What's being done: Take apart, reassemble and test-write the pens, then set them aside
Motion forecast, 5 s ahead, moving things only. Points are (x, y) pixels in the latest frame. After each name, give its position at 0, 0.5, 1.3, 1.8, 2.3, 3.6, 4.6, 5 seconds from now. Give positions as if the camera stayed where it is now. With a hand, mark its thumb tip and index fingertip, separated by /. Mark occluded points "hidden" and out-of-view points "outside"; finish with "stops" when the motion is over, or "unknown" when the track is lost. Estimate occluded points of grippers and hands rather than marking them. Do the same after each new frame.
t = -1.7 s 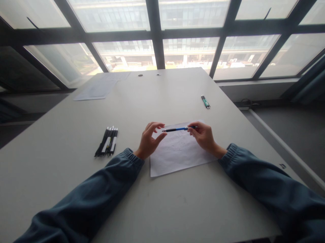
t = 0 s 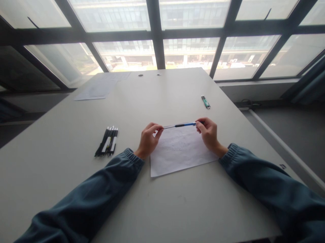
blue pen with black grip: (188, 124) (190, 120) (182, 130) stops
thin pen ink refill: (170, 127) (172, 127) (179, 142) (179, 143) (176, 137) (179, 137) stops
left hand: (163, 129)/(164, 130) (164, 130)/(164, 130) (170, 142)/(171, 143) (170, 142)/(171, 143) (168, 138)/(170, 139) (166, 133)/(167, 132) (162, 134)/(168, 130) (162, 132)/(166, 129)
right hand: (197, 122)/(196, 123) (198, 120)/(198, 120) (187, 128)/(188, 128) (188, 130)/(188, 129) (181, 138)/(181, 139) (185, 134)/(184, 135) (188, 129)/(185, 129) (193, 125)/(189, 122)

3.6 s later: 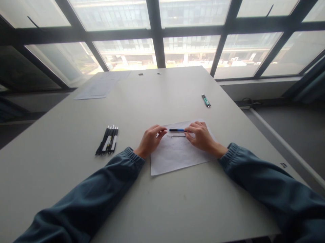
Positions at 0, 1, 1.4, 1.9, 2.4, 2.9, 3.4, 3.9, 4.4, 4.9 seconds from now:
left hand: (167, 132)/(167, 131) (162, 133)/(169, 129) (162, 131)/(166, 128) (165, 132)/(167, 130) (167, 136)/(171, 134) (167, 136)/(168, 137) (167, 133)/(167, 133) (167, 133)/(167, 134) (168, 135)/(169, 136) (170, 137)/(171, 138)
right hand: (186, 133)/(184, 134) (188, 128)/(185, 128) (194, 124)/(189, 121) (192, 127)/(188, 127) (185, 135)/(185, 136) (185, 135)/(186, 137) (185, 132)/(186, 135) (185, 132)/(186, 135) (183, 135)/(184, 137) (183, 138)/(182, 140)

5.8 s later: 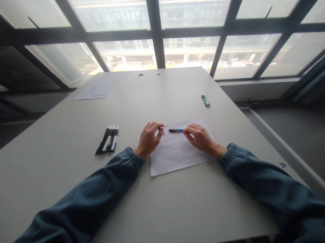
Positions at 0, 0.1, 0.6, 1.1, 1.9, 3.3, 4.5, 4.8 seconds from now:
blue pen with black grip: (180, 130) (180, 130) (180, 130) (180, 130) (180, 130) (181, 131) (189, 121) (188, 122)
thin pen ink refill: (178, 130) (178, 130) (178, 130) (177, 132) (176, 134) (178, 140) (164, 120) (165, 121)
left hand: (163, 129)/(164, 128) (164, 131)/(164, 129) (166, 131)/(165, 131) (167, 132)/(167, 131) (170, 135)/(171, 133) (170, 138)/(171, 138) (155, 125)/(156, 124) (156, 125)/(157, 125)
right hand: (185, 132)/(185, 136) (186, 131)/(185, 135) (185, 132)/(185, 135) (185, 133)/(184, 137) (183, 135)/(183, 138) (187, 129)/(184, 128) (194, 125)/(191, 124) (194, 125)/(190, 124)

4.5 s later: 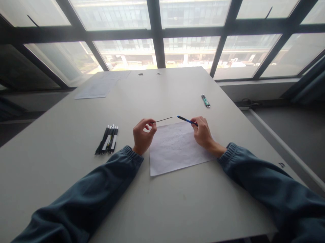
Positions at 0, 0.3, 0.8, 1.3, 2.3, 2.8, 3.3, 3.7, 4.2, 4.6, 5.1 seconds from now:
blue pen with black grip: (188, 121) (188, 121) (188, 121) (182, 127) (180, 128) (180, 128) (179, 129) (179, 129) (180, 132) stops
thin pen ink refill: (164, 119) (164, 120) (165, 121) (167, 127) hidden hidden hidden hidden hidden hidden hidden
left hand: (155, 124)/(155, 123) (156, 125)/(157, 124) (156, 125)/(157, 125) (162, 129)/(163, 129) (166, 130)/(166, 128) (166, 130)/(166, 129) (166, 130)/(165, 132) (166, 131)/(165, 130) (168, 133)/(168, 132) stops
right hand: (193, 125)/(190, 123) (193, 124)/(190, 124) (194, 124)/(190, 123) (189, 127)/(185, 128) (188, 128)/(184, 129) (187, 129)/(184, 129) (186, 130)/(183, 130) (187, 130)/(181, 128) (184, 133)/(184, 132) stops

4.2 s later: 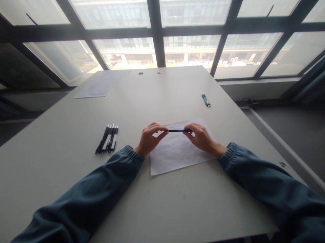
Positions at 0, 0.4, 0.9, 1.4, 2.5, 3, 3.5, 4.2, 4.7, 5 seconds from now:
left hand: (169, 133)/(168, 131) (169, 133)/(169, 131) (169, 134)/(170, 131) (172, 138)/(169, 126) (168, 133)/(168, 131) (166, 130)/(164, 139) (170, 133)/(168, 135) (169, 133)/(169, 132) (169, 134)/(170, 133) (169, 133)/(169, 130)

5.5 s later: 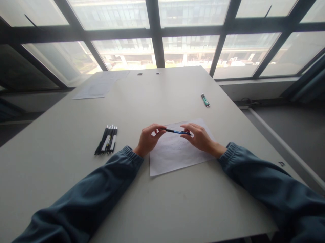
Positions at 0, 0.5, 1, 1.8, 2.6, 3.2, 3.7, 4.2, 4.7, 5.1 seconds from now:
blue pen with black grip: (178, 132) (174, 125) (172, 127) (213, 96) (207, 100) stops
left hand: (166, 131)/(166, 129) (162, 125)/(161, 123) (159, 124)/(159, 122) (168, 136)/(170, 132) (169, 139)/(170, 136) stops
right hand: (181, 136)/(180, 128) (185, 129)/(187, 128) (186, 131)/(185, 134) (218, 104)/(217, 107) (210, 106)/(212, 108) (210, 106)/(212, 108) (209, 106)/(211, 108) (209, 106)/(211, 108) (211, 106)/(211, 108) (214, 104)/(213, 108)

